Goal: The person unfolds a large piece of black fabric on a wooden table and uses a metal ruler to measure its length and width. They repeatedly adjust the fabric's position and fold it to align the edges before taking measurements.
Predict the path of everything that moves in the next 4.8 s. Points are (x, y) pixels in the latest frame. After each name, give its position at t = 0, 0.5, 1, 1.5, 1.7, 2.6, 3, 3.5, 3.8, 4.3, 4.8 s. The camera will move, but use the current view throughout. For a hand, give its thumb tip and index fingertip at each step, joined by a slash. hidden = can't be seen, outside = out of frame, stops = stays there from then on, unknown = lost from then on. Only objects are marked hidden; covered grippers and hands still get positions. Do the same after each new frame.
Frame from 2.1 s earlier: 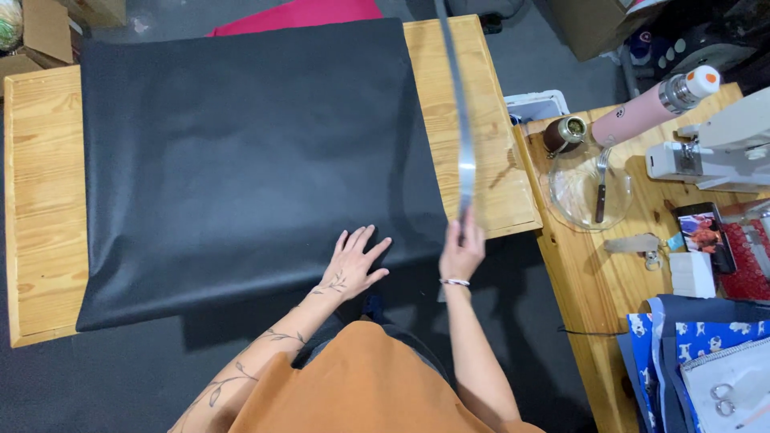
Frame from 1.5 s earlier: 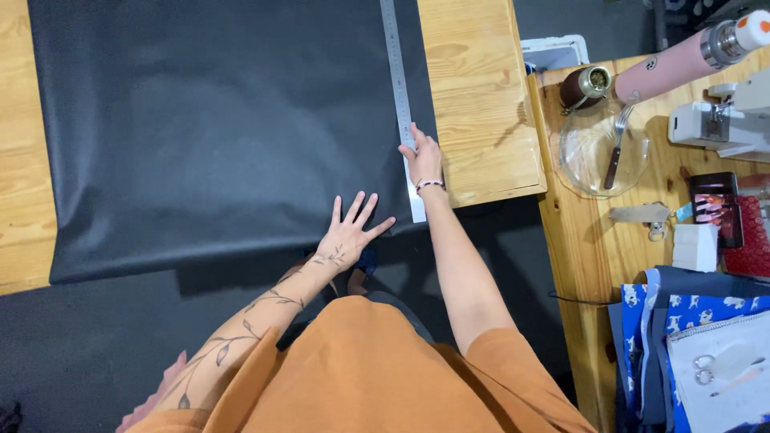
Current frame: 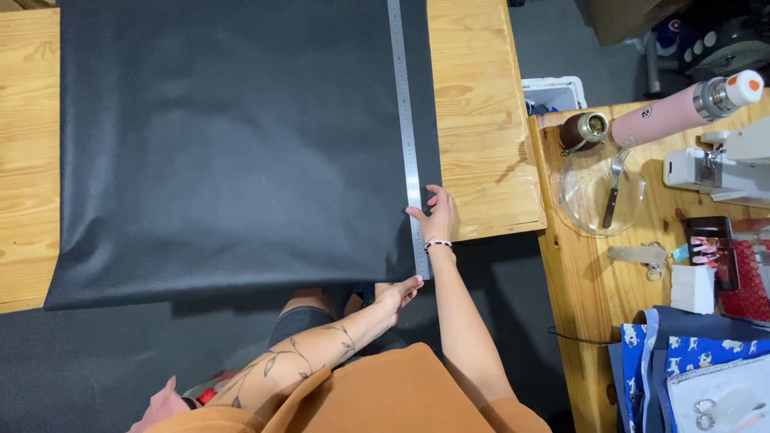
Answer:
large black fabric: (244, 130) (244, 130) (244, 130) (244, 130) (244, 130) (244, 130) (244, 130) (258, 143) (258, 141) (247, 145) (244, 156)
long metal ruler: (403, 96) (408, 105) (409, 99) (409, 103) (408, 116) (411, 91) (424, 89) (431, 97) (451, 118) (483, 112) (477, 116)
left hand: (423, 279)/(413, 280) (422, 280)/(410, 279) (420, 279)/(417, 280) (420, 276)/(416, 281) (420, 276)/(418, 279) (420, 292)/(420, 291) (246, 233)/(243, 225) (114, 252)/(68, 253) (95, 246)/(90, 253) (106, 289)/(70, 293) (336, 252)/(330, 222)
right hand: (405, 211)/(427, 189) (408, 209)/(425, 188) (408, 209)/(423, 189) (407, 208)/(422, 188) (406, 206)/(423, 187) (421, 196)/(434, 189) (462, 203)/(477, 206) (480, 227)/(490, 240) (507, 242)/(510, 252) (508, 249)/(513, 251) (412, 189)/(437, 173)

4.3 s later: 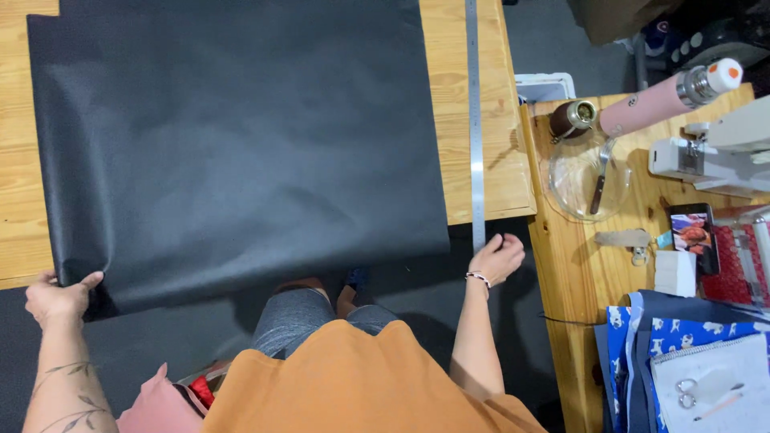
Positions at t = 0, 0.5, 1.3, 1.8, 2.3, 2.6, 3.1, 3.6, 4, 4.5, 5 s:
large black fabric: (243, 132) (241, 142) (244, 140) (209, 135) (189, 122) (192, 117) (246, 144) (235, 140) (233, 137) (236, 139) (240, 140)
left hand: (101, 273)/(64, 276) (331, 237)/(324, 207) (358, 172)/(363, 164) (321, 206)/(317, 185) (300, 193)/(312, 200) (307, 191)/(311, 192) (284, 224)/(277, 196) (141, 244)/(106, 233) (93, 252)/(62, 251) (74, 265)/(69, 267) (78, 248)/(79, 261)
right hand: (498, 236)/(502, 238) (406, 179)/(430, 163) (368, 199)/(375, 186) (346, 215)/(344, 218) (334, 206)/(335, 203) (338, 205)/(341, 201) (439, 168)/(449, 164) (423, 181)/(440, 179) (431, 189)/(443, 186) (435, 197)/(444, 194) (435, 194)/(445, 196)

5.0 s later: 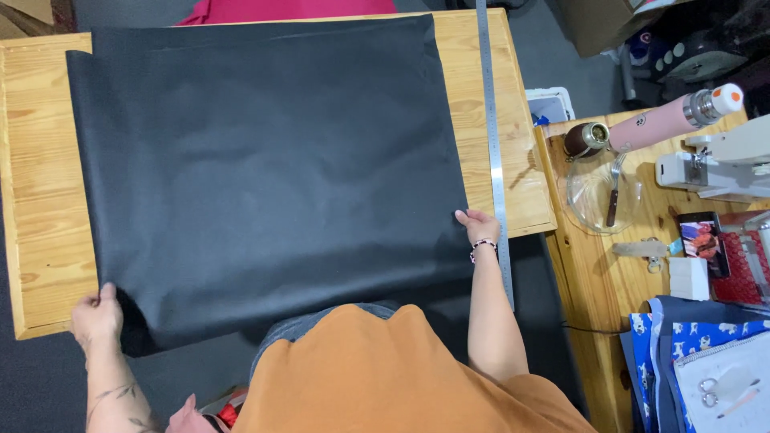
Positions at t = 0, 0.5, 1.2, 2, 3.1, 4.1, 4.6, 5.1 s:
large black fabric: (272, 171) (275, 165) (280, 165) (280, 166) (302, 164) (301, 168) (291, 163) (285, 158)
long metal ruler: (492, 132) (492, 132) (492, 132) (492, 132) (492, 132) (492, 132) (493, 101) (516, 130)
left hand: (109, 283)/(108, 296) (99, 233)/(95, 238) (117, 242)/(110, 249) (110, 254)/(106, 252) (125, 248)/(112, 251) (124, 312)/(130, 338) (182, 287)/(147, 285) (309, 242)/(269, 222)
right hand: (456, 212)/(465, 213) (466, 214)/(475, 214) (471, 215)/(475, 216) (471, 214)/(474, 218) (475, 202)/(484, 207) (468, 210)/(479, 203) (494, 221)/(513, 220) (504, 231)/(512, 228)

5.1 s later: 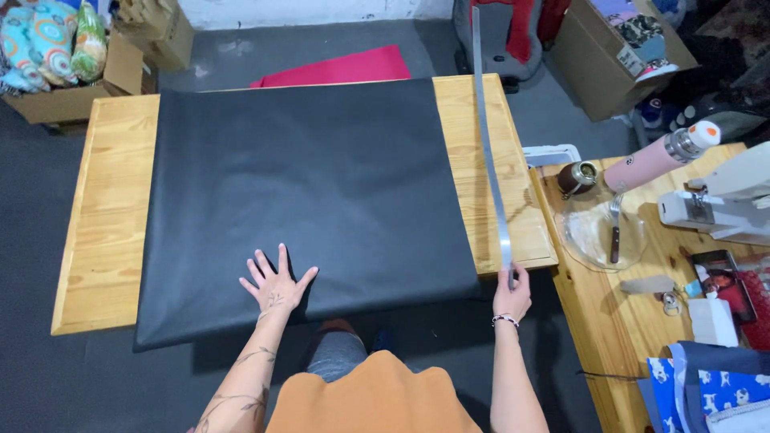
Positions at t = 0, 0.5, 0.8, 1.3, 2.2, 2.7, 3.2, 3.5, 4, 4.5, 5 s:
long metal ruler: (490, 162) (392, 137) (246, 188) (252, 233) (235, 227) (248, 228) (235, 229) (235, 226) (241, 230) (250, 229) (248, 228)
left hand: (316, 268)/(283, 250) (303, 266)/(281, 251) (288, 268)/(274, 250) (259, 264)/(249, 248) (258, 253)/(241, 230) (253, 253)/(240, 229) (253, 250)/(228, 233) (249, 251)/(223, 227) (253, 251)/(230, 232) (250, 248)/(226, 225) (247, 248)/(223, 226)
right hand: (504, 269)/(513, 266) (453, 246)/(466, 237) (389, 241)/(398, 228) (393, 223)/(397, 203) (397, 228)/(412, 210) (396, 229)/(411, 211) (395, 228)/(406, 211) (393, 227)/(409, 208) stops

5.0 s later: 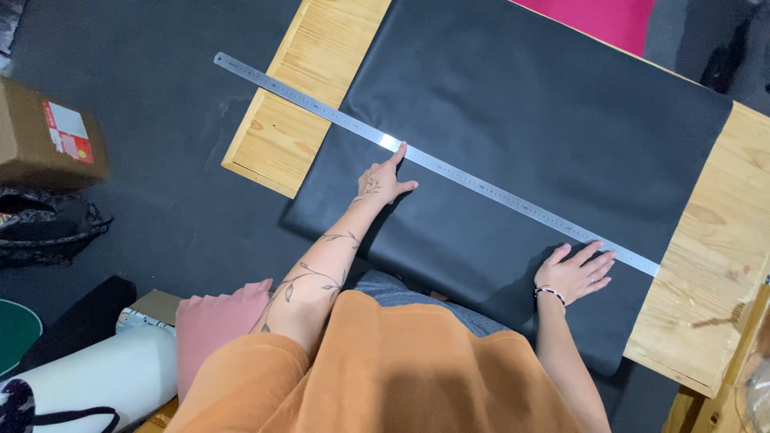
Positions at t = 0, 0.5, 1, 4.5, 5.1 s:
long metal ruler: (421, 158) (413, 152) (411, 155) (404, 226) (437, 187)
left hand: (417, 183)/(403, 145) (415, 181)/(402, 146) (414, 186)/(400, 146) (364, 329)/(366, 328) (404, 265)/(401, 265)
right hand: (566, 247)/(599, 244) (565, 246)/(598, 243) (559, 246)/(596, 243) (528, 33)/(536, 9) (509, 43)/(513, 27)

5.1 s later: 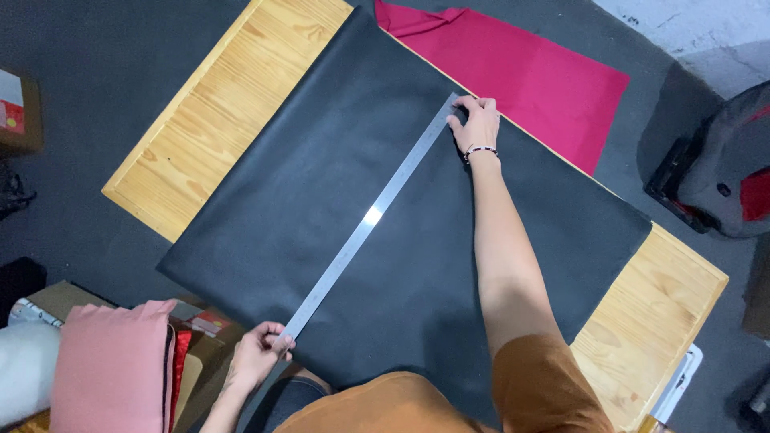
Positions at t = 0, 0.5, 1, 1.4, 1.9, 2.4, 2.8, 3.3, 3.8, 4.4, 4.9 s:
long metal ruler: (343, 257) (340, 258) (338, 265) (334, 273) (337, 266) (336, 265) (336, 265) (337, 263) (337, 262) (336, 267) (358, 254)
left hand: (290, 337)/(289, 337) (279, 340)/(264, 353) (276, 352)/(240, 361) (264, 345)/(263, 358) (268, 345)/(264, 355) (264, 347)/(262, 356) (268, 346)/(268, 351) (271, 343)/(257, 355) (272, 342)/(252, 355) (273, 342)/(265, 364) (307, 314)/(288, 329)
right hand: (449, 118)/(454, 103) (442, 117)/(455, 99) (449, 116)/(456, 99) (453, 111)/(460, 95) (454, 110)/(458, 95) (454, 110)/(458, 96) (454, 109)/(459, 94) (453, 108)/(459, 94) (453, 108)/(459, 94) (447, 121)/(468, 86) (392, 276)/(387, 264)

